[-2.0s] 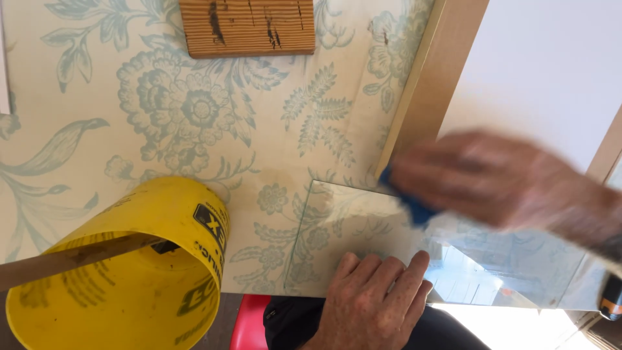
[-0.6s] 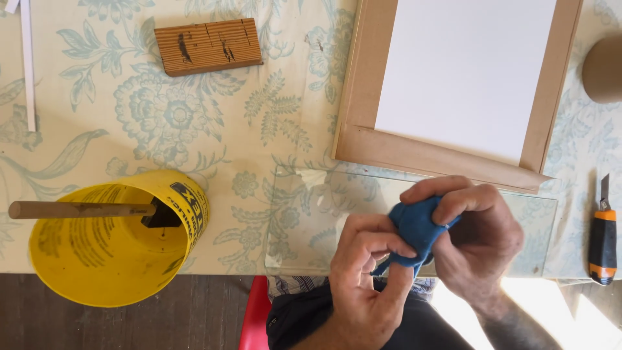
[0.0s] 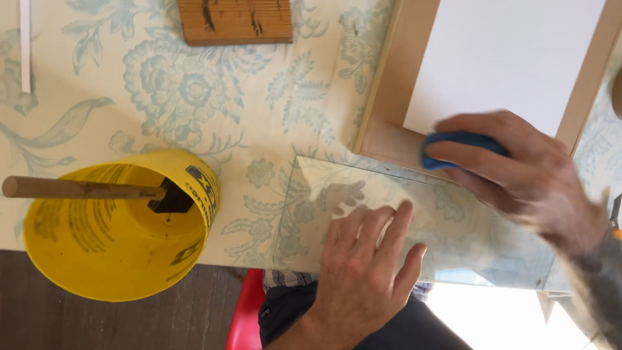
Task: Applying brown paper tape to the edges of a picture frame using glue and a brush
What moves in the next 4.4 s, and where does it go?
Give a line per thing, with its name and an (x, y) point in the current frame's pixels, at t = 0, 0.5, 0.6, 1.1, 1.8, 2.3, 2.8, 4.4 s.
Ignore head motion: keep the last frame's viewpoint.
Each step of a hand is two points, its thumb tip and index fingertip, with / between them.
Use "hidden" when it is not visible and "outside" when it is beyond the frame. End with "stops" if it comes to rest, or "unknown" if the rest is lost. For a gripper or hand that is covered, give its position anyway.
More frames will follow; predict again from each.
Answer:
blue cloth: (461, 148) (384, 134) (380, 146) (372, 134) (379, 125) (407, 140) (404, 145) (589, 219)
left hand: (422, 242)/(409, 204) (405, 207)/(365, 163) (402, 204)/(364, 163) (403, 203)/(362, 161) (403, 202)/(362, 160) (383, 198)/(349, 164) (368, 200)/(344, 166) unknown
right hand: (441, 170)/(434, 148) (394, 147)/(368, 143) (398, 152)/(368, 152) (387, 146)/(366, 139) (404, 124)/(370, 132) (390, 159)/(383, 143) (373, 158)/(377, 148) (577, 212)/(586, 208)

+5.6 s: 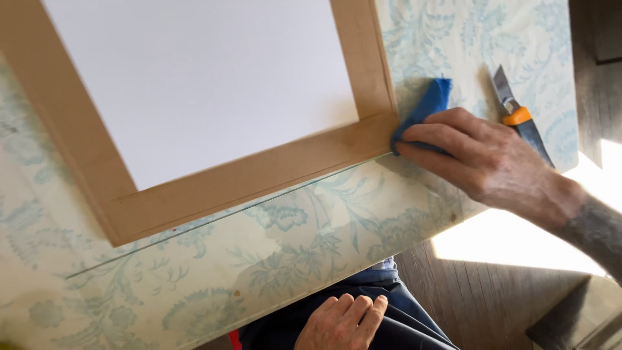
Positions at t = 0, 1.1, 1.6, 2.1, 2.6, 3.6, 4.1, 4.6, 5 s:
blue cloth: (426, 113) (239, 176) (384, 136) (405, 132) (401, 140) (464, 135) (434, 135) (433, 127) (427, 114)
left hand: (373, 306)/(382, 298) outside outside outside (389, 344)/outside (400, 343)/(373, 345) (427, 247)/(409, 203) (424, 210)/(383, 159) (423, 210)/(381, 158)
right hand: (428, 147)/(404, 136) (259, 212)/(202, 202) (382, 172)/(360, 142) (418, 161)/(392, 142) (407, 157)/(387, 128) (479, 138)/(453, 127) (436, 126)/(432, 120) (413, 127)/(417, 120) (413, 117)/(432, 96)

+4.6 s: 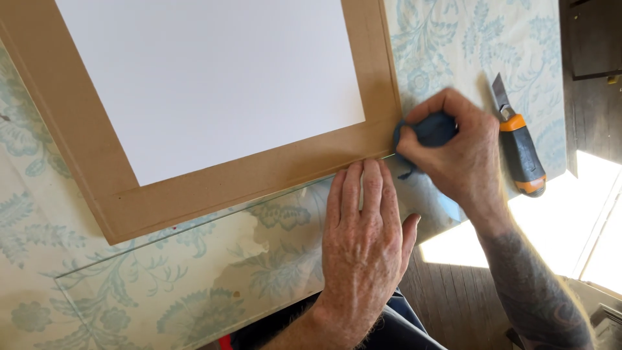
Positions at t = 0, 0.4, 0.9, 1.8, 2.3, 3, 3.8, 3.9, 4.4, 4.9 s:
blue cloth: (428, 133) (422, 120) (420, 124) (425, 147) (445, 174) (438, 141) (396, 178) (400, 175) (373, 184) (219, 229)
left hand: (417, 213)/(379, 162) (416, 214)/(377, 162) (416, 209)/(378, 160) (416, 208)/(383, 160) (437, 223)/(414, 183) (473, 298)/(472, 258) (436, 317)/(431, 299) (433, 320)/(428, 303) (398, 339)/(391, 320) outside/(352, 338)
right hand: (407, 132)/(412, 125) (408, 122)/(427, 102) (408, 119)/(428, 94) (409, 136)/(429, 111) (434, 171)/(445, 137) (416, 148)/(412, 134) (380, 165)/(383, 154) (380, 167)/(383, 154) (350, 177)/(353, 165) (200, 225)/(197, 211)

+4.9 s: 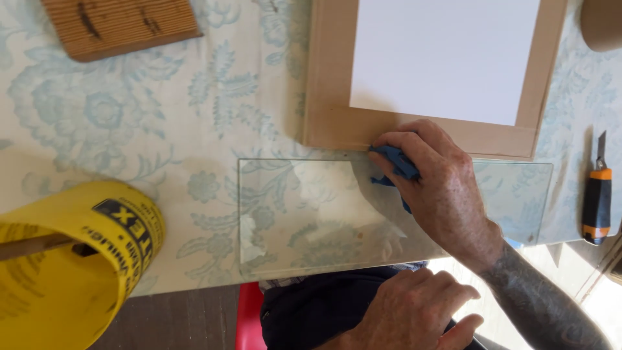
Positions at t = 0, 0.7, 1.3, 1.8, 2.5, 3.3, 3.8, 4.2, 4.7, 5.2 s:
blue cloth: (396, 163) (409, 142) (350, 137) (349, 121) (332, 133) (522, 165) (525, 161) (519, 183) (533, 180) (527, 179)
left hand: (477, 312)/(473, 296) (440, 301)/(432, 283) (397, 238)/(381, 207) (394, 246)/(378, 215) (401, 260)/(385, 228) (476, 273)/(466, 241) (492, 255)/(484, 225) (491, 256)/(482, 227) (488, 255)/(479, 225) (483, 258)/(476, 229)
right hand: (376, 155)/(381, 142) (383, 152)/(365, 131) (345, 129)/(315, 130) (337, 133)/(313, 111) (322, 149)/(295, 148) (511, 175)/(495, 158) (514, 174)/(513, 154) (522, 198)/(516, 172) (520, 178)/(529, 164) (537, 167)/(526, 159)

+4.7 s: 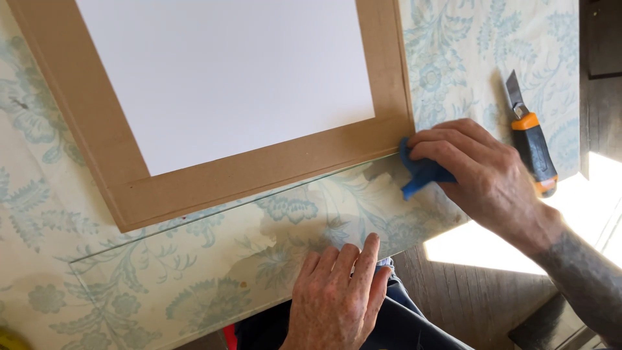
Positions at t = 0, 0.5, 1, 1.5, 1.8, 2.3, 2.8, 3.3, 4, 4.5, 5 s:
blue cloth: (424, 169) (416, 170) (426, 169) (367, 181) (281, 208) (181, 235) (194, 236) (146, 224) (148, 177) (132, 154) (146, 167)
left hand: (390, 266)/(375, 236) (384, 273)/(370, 244) (379, 274)/(365, 245) (377, 287)/(363, 255) (362, 299)/(347, 267) (330, 323)/(311, 344) (317, 325)/(296, 342) (293, 309)/(277, 325) (116, 279)/(116, 240) (140, 255)/(136, 229) (126, 266)/(118, 238)
right hand: (412, 169)/(413, 153) (426, 152)/(407, 150) (419, 166)/(412, 147) (375, 167)/(357, 162) (287, 202)/(269, 188) (187, 250)/(160, 218) (203, 232)/(160, 224) (157, 227)/(119, 220) (156, 224)/(141, 222) (130, 220)/(137, 211) (160, 199)/(146, 205)

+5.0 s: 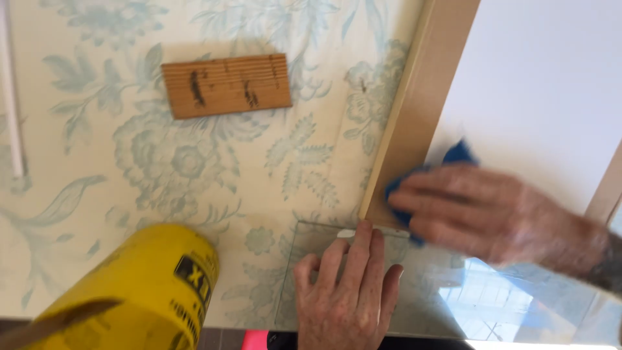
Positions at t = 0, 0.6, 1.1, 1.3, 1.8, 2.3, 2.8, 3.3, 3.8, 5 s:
blue cloth: (428, 187) (536, 263) (521, 338) (519, 337) outside outside outside outside outside (362, 293)
left hand: (399, 265)/(376, 231) (403, 253)/(380, 216) (403, 250)/(380, 200) (402, 239)/(382, 186) (557, 277)/(593, 253) (554, 283)/(586, 251) (553, 281)/(587, 253) (562, 261)/(594, 232) outside (369, 270)/(350, 231)
right hand: (419, 216)/(409, 215) (575, 304)/(538, 264) outside outside outside outside outside outside outside (400, 206)/(373, 199)

